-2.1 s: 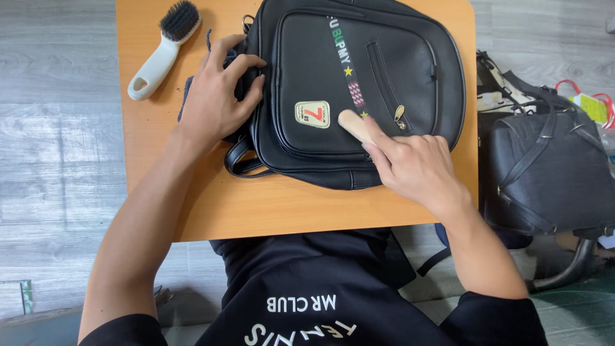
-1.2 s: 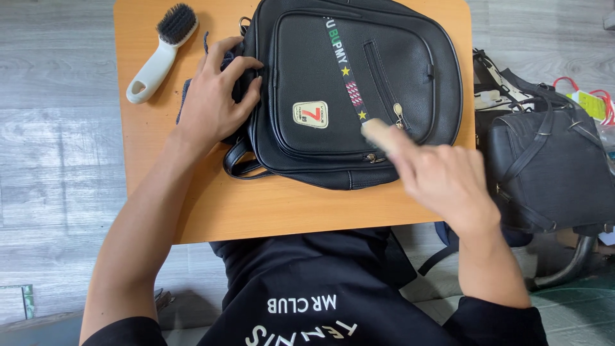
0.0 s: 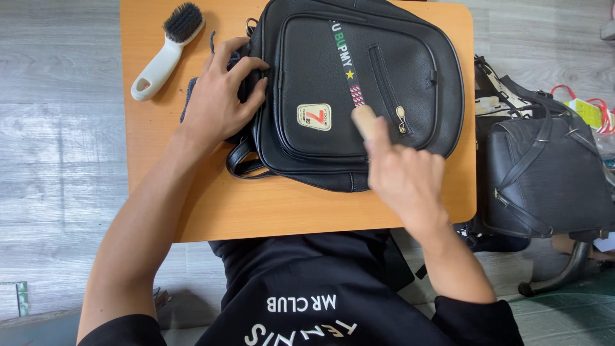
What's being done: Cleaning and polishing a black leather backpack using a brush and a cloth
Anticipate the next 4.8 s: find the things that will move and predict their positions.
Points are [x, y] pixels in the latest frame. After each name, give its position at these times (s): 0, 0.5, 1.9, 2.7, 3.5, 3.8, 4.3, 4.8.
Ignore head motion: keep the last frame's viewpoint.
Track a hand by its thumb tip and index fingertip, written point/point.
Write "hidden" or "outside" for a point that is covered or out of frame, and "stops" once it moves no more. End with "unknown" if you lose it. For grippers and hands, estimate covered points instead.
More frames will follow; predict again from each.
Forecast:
small wooden brush: [370, 132] [337, 142] [316, 146] [361, 90] [308, 119] [304, 115] [341, 83] [327, 88]
right hand: [369, 150]/[373, 121] [342, 155]/[339, 127] [339, 152]/[313, 118] [360, 108]/[338, 70] [327, 130]/[304, 93] [324, 127]/[297, 89] [341, 108]/[332, 66] [323, 109]/[318, 68]

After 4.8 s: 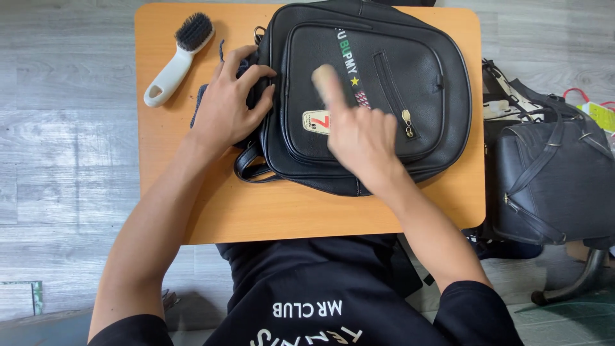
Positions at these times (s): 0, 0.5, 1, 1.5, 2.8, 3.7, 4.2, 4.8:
small wooden brush: [333, 93] [310, 104] [341, 84] [336, 74] [298, 52] [290, 121] [302, 104] [327, 67]
left hand: [271, 87]/[272, 71] [271, 88]/[272, 72] [271, 89]/[272, 73] [271, 88]/[273, 73] [271, 87]/[272, 73] [258, 79]/[260, 67] [259, 78]/[265, 66] [259, 80]/[265, 67]
right hand: [329, 114]/[325, 74] [325, 121]/[308, 74] [351, 108]/[339, 61] [338, 106]/[326, 56] [316, 80]/[300, 26] [306, 149]/[285, 96] [318, 131]/[304, 79] [345, 97]/[333, 40]

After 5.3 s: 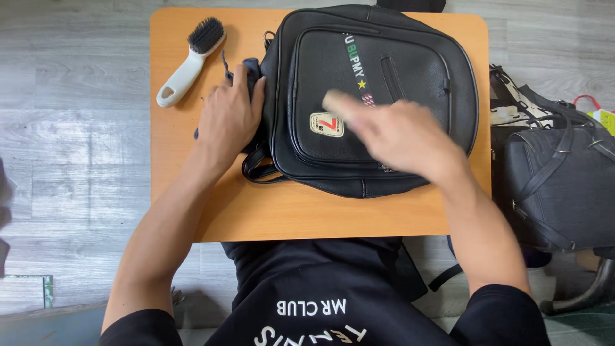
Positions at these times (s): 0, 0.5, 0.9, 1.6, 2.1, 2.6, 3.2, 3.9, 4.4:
small wooden brush: [350, 111] [387, 68] stops
dark blue cloth: [246, 81] [307, 81] [302, 153] [304, 141] [312, 93] [314, 109] [299, 130] [288, 139] [306, 107]
left hand: [263, 81]/[243, 80] [322, 34]/[328, 24] [334, 150]/[329, 139] [342, 152]/[345, 140] [353, 93]/[351, 80] [350, 113]/[350, 98] [327, 116]/[324, 102] [305, 134]/[301, 120] [340, 103]/[334, 91]
right hand: [356, 117]/[333, 91] [391, 81]/[393, 48] stops

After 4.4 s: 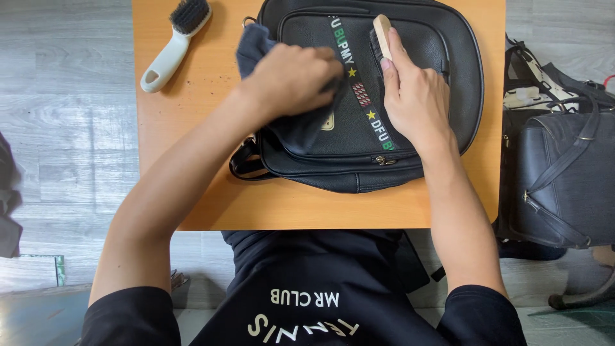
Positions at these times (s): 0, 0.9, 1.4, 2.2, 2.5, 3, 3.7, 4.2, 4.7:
small wooden brush: [383, 44] [383, 46] [384, 45] [382, 47] [381, 49] [380, 49] [381, 48] [381, 48] [456, 8]
dark blue cloth: [293, 91] [311, 100] [309, 112] [286, 125] [274, 71] [267, 81] [286, 64] [292, 53] [273, 138]
left hand: [332, 87]/[326, 73] [351, 90]/[349, 83] [342, 105]/[339, 94] [321, 119]/[317, 110] [295, 38]/[286, 31] [284, 42]/[284, 46] [318, 43]/[315, 39] [315, 22]/[311, 22] [313, 148]/[296, 126]
right hand: [386, 63]/[391, 28] [386, 64]/[391, 29] [388, 65]/[392, 30] [386, 66]/[390, 29] [386, 68]/[390, 31] [384, 67]/[388, 32] [383, 68]/[387, 31] [384, 68]/[387, 31] [454, 37]/[455, 15]

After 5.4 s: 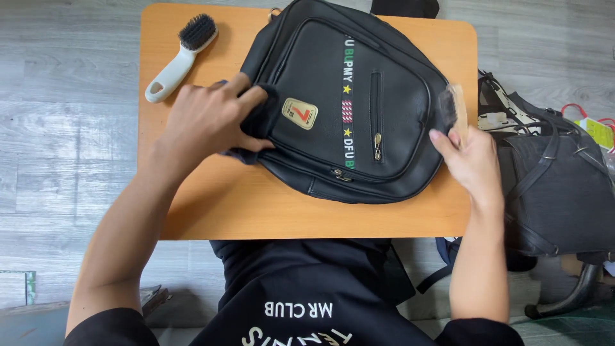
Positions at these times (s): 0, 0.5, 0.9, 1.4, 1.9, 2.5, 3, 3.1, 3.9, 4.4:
small wooden brush: [458, 115] [430, 145] [360, 127] [366, 133] [378, 133] [396, 140] [376, 164] [400, 147] [397, 136] [388, 139]
dark blue cloth: [250, 120] [240, 108] [278, 116] stops
left hand: [263, 151]/[255, 101] [265, 116]/[251, 91] [303, 112]/[287, 91] [300, 113]/[283, 92] [302, 114]/[287, 93] stops
right hand: [436, 134]/[455, 147] [415, 162]/[439, 180] [372, 143]/[370, 108] [365, 151]/[362, 120] [378, 157]/[357, 123] [395, 160]/[377, 127] [387, 179]/[376, 152] [399, 167]/[385, 136] [404, 152]/[393, 128] [405, 147]/[387, 122]

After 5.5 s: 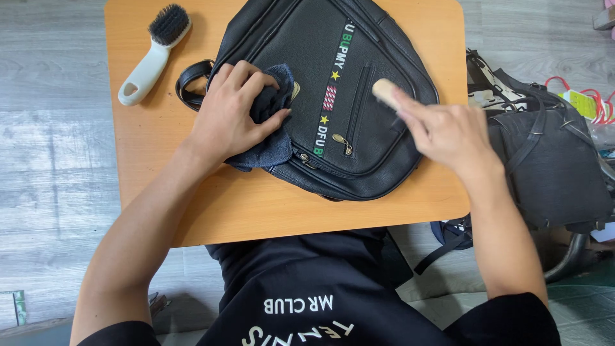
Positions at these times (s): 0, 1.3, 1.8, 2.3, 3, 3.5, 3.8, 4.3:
small wooden brush: [397, 101] [349, 126] [337, 161] [372, 126] [369, 143] [395, 123] [416, 101] [393, 112]
right hand: [406, 113]/[393, 93] [365, 133]/[344, 112] [371, 161]/[342, 145] [376, 147]/[364, 123] [381, 150]/[372, 125] [396, 145]/[381, 119] [415, 122]/[409, 98] [407, 118]/[398, 97]

